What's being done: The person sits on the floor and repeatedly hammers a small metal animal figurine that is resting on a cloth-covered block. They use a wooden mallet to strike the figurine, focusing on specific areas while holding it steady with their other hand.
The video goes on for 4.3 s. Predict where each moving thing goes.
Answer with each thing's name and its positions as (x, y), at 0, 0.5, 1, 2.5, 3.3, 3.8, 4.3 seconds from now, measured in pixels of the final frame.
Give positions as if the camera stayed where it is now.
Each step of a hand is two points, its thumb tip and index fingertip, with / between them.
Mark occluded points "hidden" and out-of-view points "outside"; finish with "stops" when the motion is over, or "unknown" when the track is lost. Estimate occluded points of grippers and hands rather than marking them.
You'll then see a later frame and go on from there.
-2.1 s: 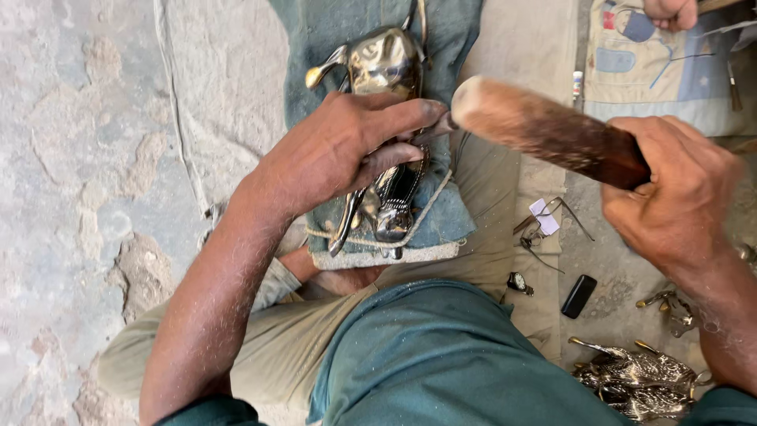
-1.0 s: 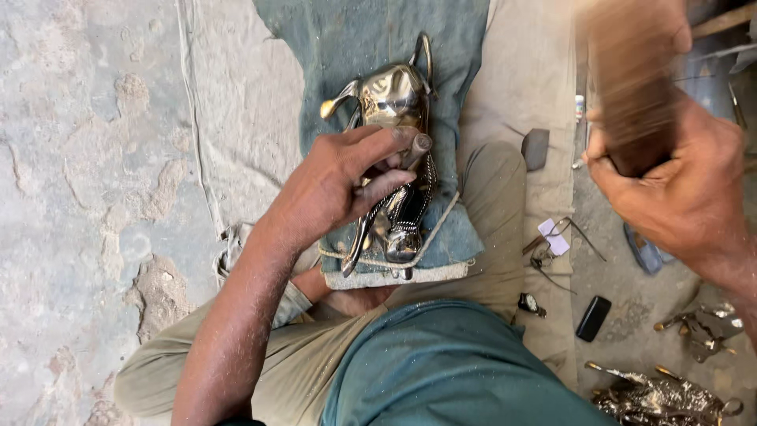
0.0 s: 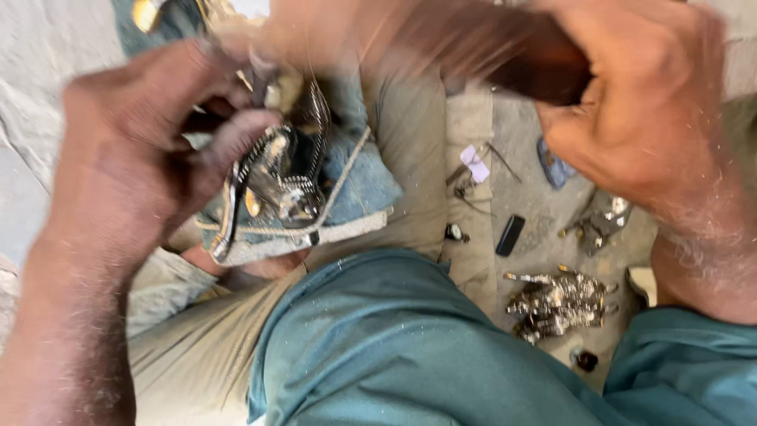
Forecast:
wooden mallet stick: (444, 41) (441, 71) outside (432, 22) (473, 16) (425, 40) (368, 43)
small metal punch: (260, 80) (254, 95) (243, 93) (229, 120) (218, 129) (207, 137) (190, 136)
left hand: (283, 122)/(264, 66) (271, 136)/(253, 79) (251, 138)/(231, 67) (243, 160)/(222, 104) (221, 171)/(199, 109) (215, 177)/(189, 112) (209, 170)/(180, 111)
right hand: (544, 78)/(526, 20) (507, 97)/(503, 75) (482, 80)/(497, 40) (473, 101)/(483, 62) (440, 108)/(457, 63) (465, 108)/(470, 73) (443, 93)/(435, 58)

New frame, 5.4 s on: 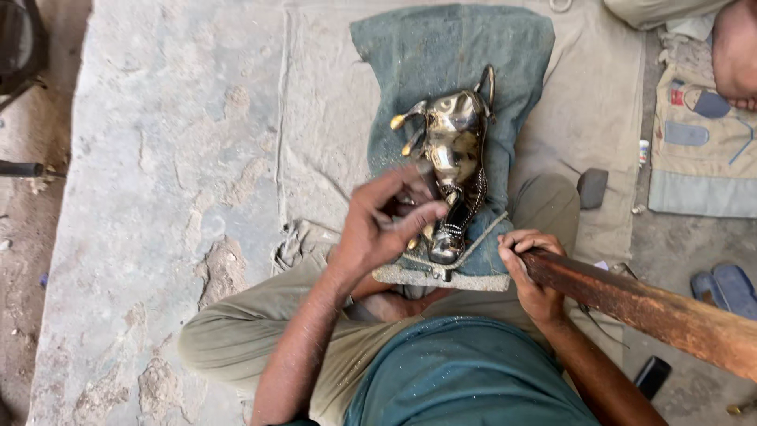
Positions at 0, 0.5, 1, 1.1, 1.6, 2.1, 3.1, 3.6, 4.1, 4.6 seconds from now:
wooden mallet stick: (645, 308) (633, 311) (610, 307) (620, 311) (662, 346) (651, 316) (584, 221) (574, 235) (602, 243) (695, 258)
small metal punch: (426, 183) hidden hidden hidden outside (450, 242) (512, 198) (509, 204) (517, 213) (521, 223)
left hand: (441, 214)/(433, 171) outside/(544, 412) unknown
right hand: (504, 250)/(520, 245) (507, 253)/(524, 248) (505, 257)/(521, 251) (507, 255)/(524, 250) (510, 262)/(527, 258) (512, 270)/(528, 260) (609, 277)/(637, 254) (601, 272)/(625, 257) (597, 276)/(624, 268) (594, 276)/(611, 281)

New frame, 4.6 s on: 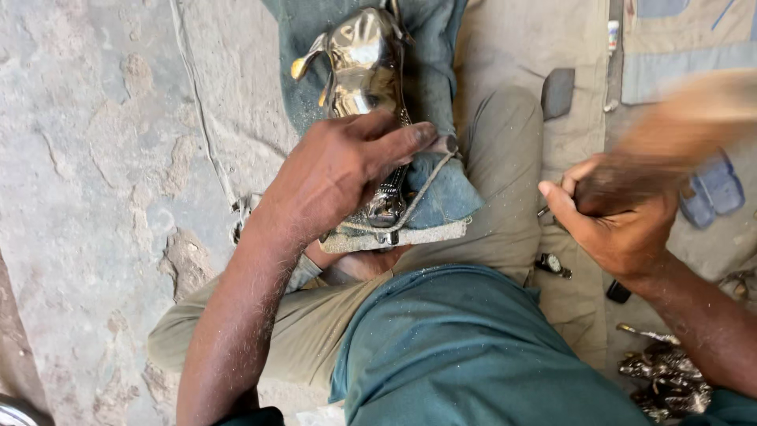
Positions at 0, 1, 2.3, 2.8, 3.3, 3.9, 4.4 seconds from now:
wooden mallet stick: (668, 144) (530, 175) (527, 168) (643, 163) (620, 173) (643, 203) (537, 158)
small metal punch: (440, 146) (424, 160) (415, 169) (406, 167) (406, 180) (407, 190) (278, 220)
left hand: (393, 160)/(429, 126) (381, 178)/(410, 144) (377, 187)/(397, 156) (376, 188)/(396, 155) (371, 200)/(393, 162) (370, 209)/(393, 175) (317, 207)/(302, 198)
right hand: (549, 191)/(569, 192) (550, 198)/(569, 183) (542, 196)/(566, 178) (537, 192)/(559, 183) (553, 198)/(573, 173) (538, 197)/(557, 195) (506, 205)/(521, 191)

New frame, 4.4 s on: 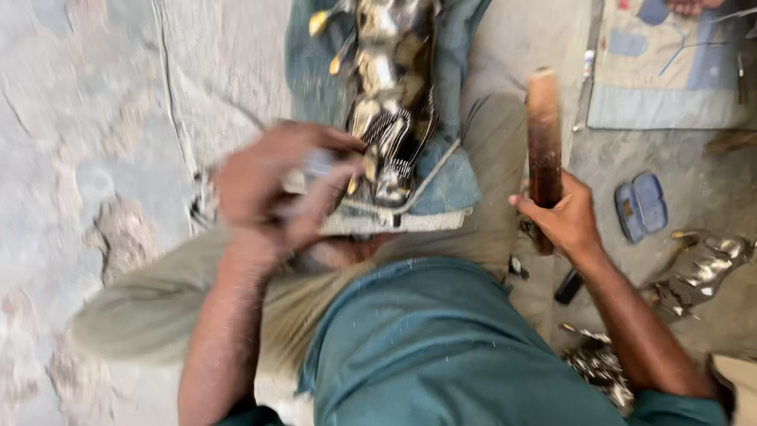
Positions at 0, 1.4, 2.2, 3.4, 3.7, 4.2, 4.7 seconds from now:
wooden mallet stick: (544, 154) (671, 242) (493, 164) (518, 126) (592, 59) (513, 20) (572, 15)
small metal punch: (322, 163) (416, 171) outside (341, 97) (377, 93) (393, 76) (398, 79)
left hand: (368, 156)/(360, 138) (372, 185)/(399, 156) outside (361, 133)/(342, 120) (381, 131)/(374, 92) (396, 118)/(387, 62) (398, 117)/(392, 65)
right hand: (508, 198)/(524, 185) (581, 208)/(616, 202) (466, 208)/(474, 181) (497, 191)/(506, 155) (525, 169)/(538, 141) (569, 67)/(569, 37) (553, 58)/(545, 21)

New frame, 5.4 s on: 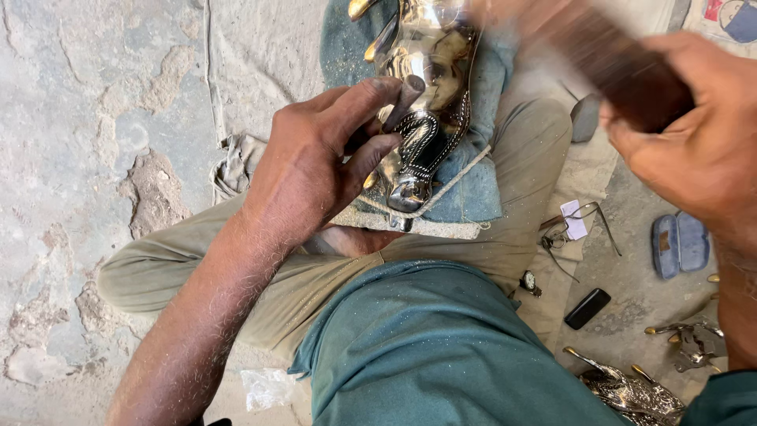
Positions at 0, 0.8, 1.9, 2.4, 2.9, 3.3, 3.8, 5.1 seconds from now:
wooden mallet stick: (603, 59) (680, 69) (598, 167) (549, 126) (611, 91) (564, 46) (599, 98) (547, 0)
small metal punch: (403, 102) (395, 114) (310, 181) (334, 199) (334, 200) (305, 92) (326, 72) (349, 85)
left hand: (394, 143)/(399, 90) (387, 151)/(392, 107) (333, 201)/(310, 152) (335, 201)/(332, 172) (336, 191)/(338, 171) (302, 114)/(306, 78) (325, 115)/(325, 55) (339, 126)/(354, 62)
right hand: (620, 112)/(613, 69) (599, 122)/(608, 76) (540, 171)/(549, 167) (462, 169)/(474, 166) (481, 155)/(497, 135) (455, 146)/(480, 120) (481, 151)/(514, 91) (567, 83)/(575, 14)

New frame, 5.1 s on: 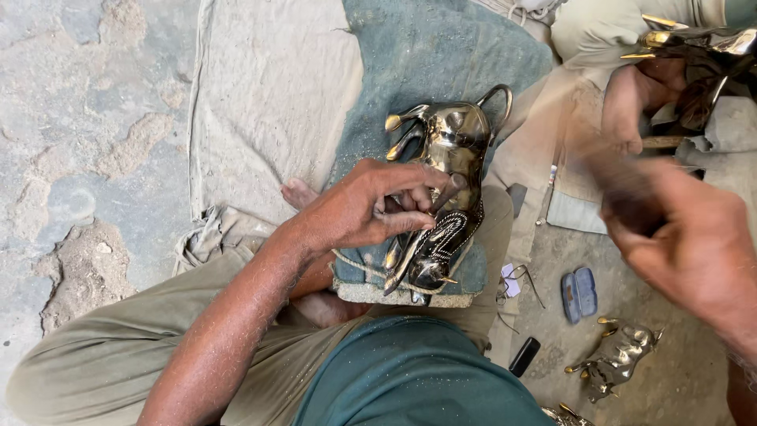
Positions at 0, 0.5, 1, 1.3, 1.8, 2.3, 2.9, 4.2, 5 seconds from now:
wooden mallet stick: (597, 160) (548, 187) (599, 165) (661, 147) (645, 180) (676, 192) (554, 220) (619, 186) (547, 229)
small metal punch: (446, 194) (449, 202) (457, 206) (455, 203) (452, 218) (453, 222) (460, 238) (455, 229) (460, 247)
left hand: (431, 225)/(454, 179) (436, 230)/(458, 186) (442, 237)/(465, 196) (442, 238)/(464, 192) (439, 246)/(460, 201) (443, 253)/(459, 209) (446, 261)/(464, 220) (453, 260)/(460, 219) (451, 266)/(466, 228)
right hand: (613, 211)/(621, 173) (601, 218)/(602, 181) (604, 218)/(613, 185) (600, 224)/(604, 191) (611, 227)/(626, 195) (604, 239)/(615, 207) (612, 249)/(610, 211) (594, 231)/(599, 199) (597, 245)/(604, 221)

